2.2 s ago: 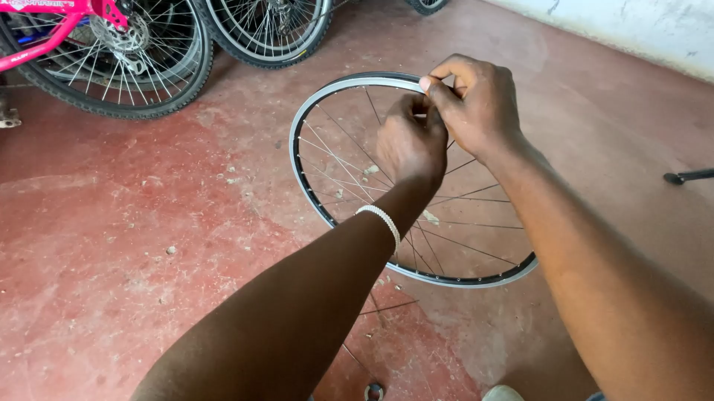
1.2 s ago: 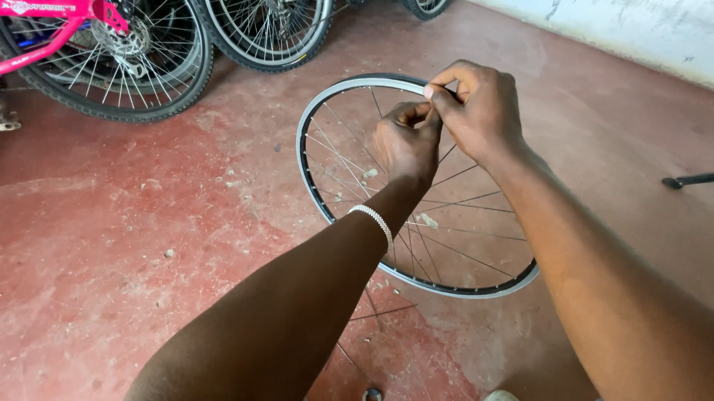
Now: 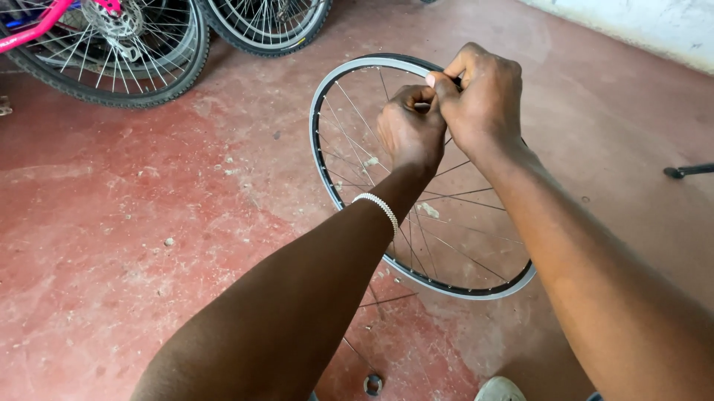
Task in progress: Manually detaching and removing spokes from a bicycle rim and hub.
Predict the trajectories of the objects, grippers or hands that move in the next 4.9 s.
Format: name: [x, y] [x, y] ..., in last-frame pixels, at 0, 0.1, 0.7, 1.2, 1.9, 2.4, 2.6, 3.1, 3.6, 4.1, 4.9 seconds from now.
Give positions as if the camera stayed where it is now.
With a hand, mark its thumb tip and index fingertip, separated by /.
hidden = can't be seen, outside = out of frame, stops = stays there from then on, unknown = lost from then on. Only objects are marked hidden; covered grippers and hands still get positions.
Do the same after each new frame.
left hand: [440, 100]/[439, 106] [441, 99]/[435, 101] [435, 113]/[438, 103] [435, 99]/[435, 106] [434, 103]/[442, 99] [434, 98]/[441, 97] [433, 97]/[434, 98] [434, 99]/[440, 96] [432, 100]/[423, 101] [428, 104]/[438, 106] [430, 92]/[402, 69]
right hand: [441, 77]/[451, 86] [441, 77]/[450, 86] [430, 79]/[441, 85] [436, 80]/[440, 81] [443, 83]/[435, 77] [443, 79]/[439, 77] [443, 81]/[438, 79] [444, 80]/[444, 78] [436, 86]/[434, 83] [432, 103]/[430, 82] [445, 90]/[437, 86]

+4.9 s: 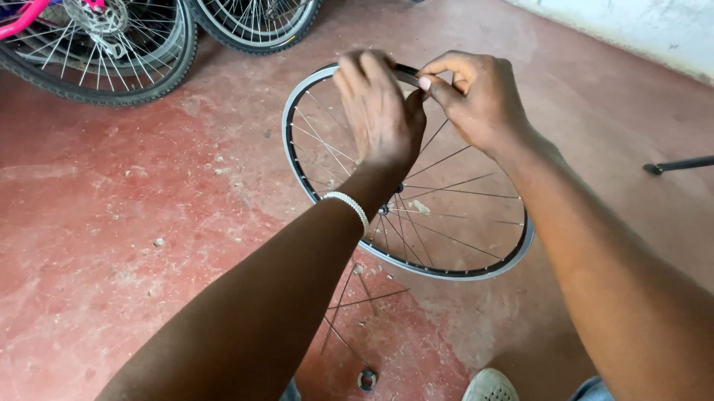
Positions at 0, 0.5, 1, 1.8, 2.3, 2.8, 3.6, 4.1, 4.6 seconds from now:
bicycle wheel with silver and black rim: [408, 169] [412, 172] [414, 174] [422, 186] [420, 186] [424, 185] [421, 179] stops
left hand: [418, 89]/[390, 66] [421, 95]/[421, 93] [420, 100]/[416, 96] [428, 109]/[434, 105] [425, 113]/[439, 101] [429, 100]/[438, 95] [428, 96]/[423, 104] [429, 97]/[433, 92] [431, 96]/[429, 92]
right hand: [432, 86]/[425, 82] [431, 84]/[426, 78] [432, 86]/[422, 76] [461, 90]/[442, 85] [432, 95]/[441, 81] [437, 87]/[444, 88] [436, 78]/[439, 83] [445, 88]/[440, 81] [442, 87]/[437, 83]

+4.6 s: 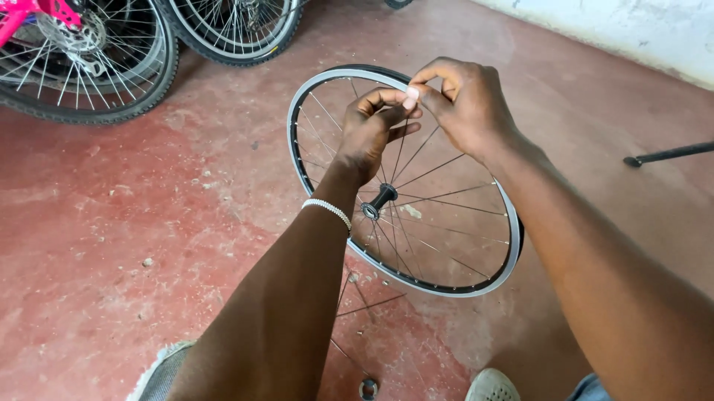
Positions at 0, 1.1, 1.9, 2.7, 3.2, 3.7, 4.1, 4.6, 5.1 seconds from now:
bicycle wheel with silver and black rim: [404, 182] [403, 181] [422, 182] [408, 194] [411, 198] stops
left hand: [411, 104]/[408, 100] [402, 100]/[405, 100] [380, 100]/[393, 95] [409, 85]/[415, 107] [411, 86]/[417, 106] [424, 93]/[428, 133] [352, 193]/[354, 204] [375, 196]/[361, 200] [342, 222]/[342, 220]
right hand: [420, 95]/[415, 91] [415, 93]/[410, 84] [459, 95]/[449, 88] [432, 96]/[416, 93] [442, 81]/[437, 86] [429, 85]/[441, 103] [430, 87]/[444, 105] [408, 91]/[424, 109] [418, 88]/[433, 108]

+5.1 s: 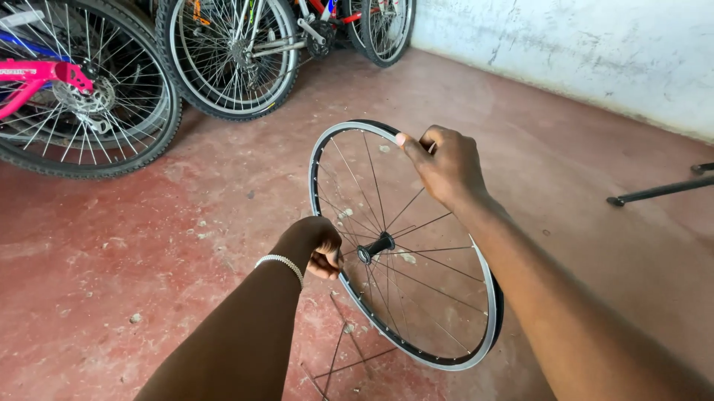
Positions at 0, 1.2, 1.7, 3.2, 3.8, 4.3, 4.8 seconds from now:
bicycle wheel with silver and black rim: [405, 244] [399, 240] [395, 239] [391, 239] [388, 238] [388, 239] [392, 242]
left hand: [336, 270]/[336, 267] [361, 252]/[361, 247] [365, 254]/[366, 250] [370, 238]/[358, 234] [370, 236]/[364, 236] [374, 242]/[367, 238] [376, 231]/[379, 235]
right hand: [403, 143]/[419, 161] [389, 144]/[405, 161] [383, 145]/[400, 159] [376, 149]/[393, 161] stops

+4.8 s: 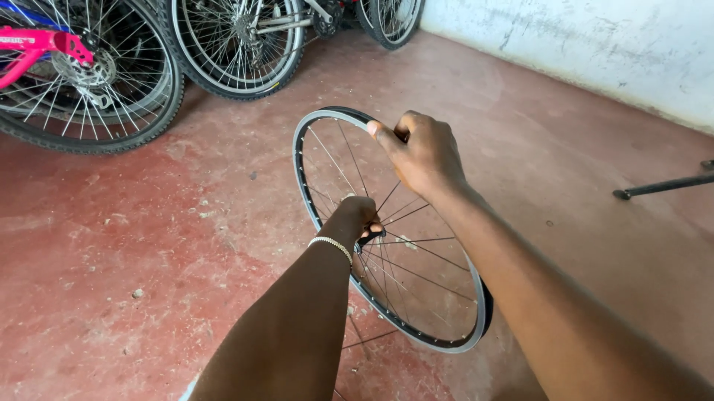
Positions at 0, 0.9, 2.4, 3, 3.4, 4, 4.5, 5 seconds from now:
bicycle wheel with silver and black rim: [392, 229] [383, 232] [396, 238] [379, 233] [376, 233] [388, 243] [392, 246] [406, 244]
thin dark metal spoke: hidden [394, 213] [396, 228] [421, 314] stops
left hand: [376, 218]/[378, 222] [371, 189]/[371, 217] [389, 191]/[397, 203] [381, 135]/[391, 158] [383, 142]/[398, 162] [401, 140]/[412, 156] [410, 173]/[414, 169] [408, 155]/[412, 156]
right hand: [376, 130]/[396, 150] [412, 198]/[409, 207] [401, 220]/[401, 223] [422, 289]/[417, 292] [411, 269]/[414, 284] [420, 210]/[425, 220] [406, 172]/[424, 174] [411, 140]/[415, 142]

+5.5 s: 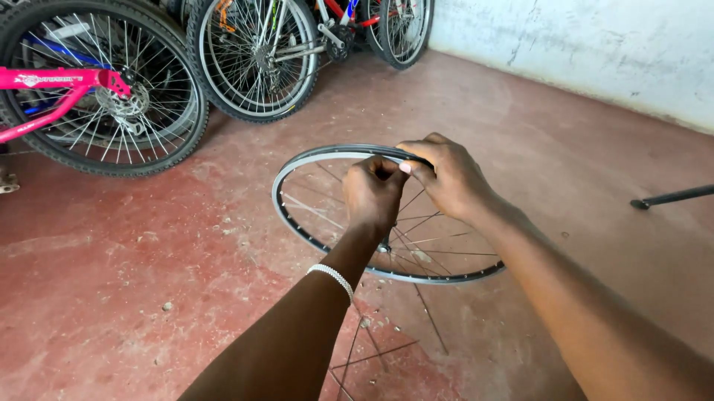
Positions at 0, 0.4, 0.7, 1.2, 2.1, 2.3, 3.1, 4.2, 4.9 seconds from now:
left hand: [403, 174]/[404, 178] [394, 162]/[395, 166] [395, 163]/[395, 168] [396, 163]/[399, 166] [400, 156]/[396, 168] [398, 158]/[393, 160] [401, 153]/[397, 162] [406, 148]/[402, 164] [401, 152]/[404, 152]
right hand: [411, 164]/[392, 144] [398, 156]/[382, 136] [393, 158]/[376, 139] [396, 154]/[382, 135] [410, 146]/[407, 139] [409, 144]/[404, 136] [417, 148]/[409, 142] [419, 143]/[405, 135] [420, 146]/[405, 136]

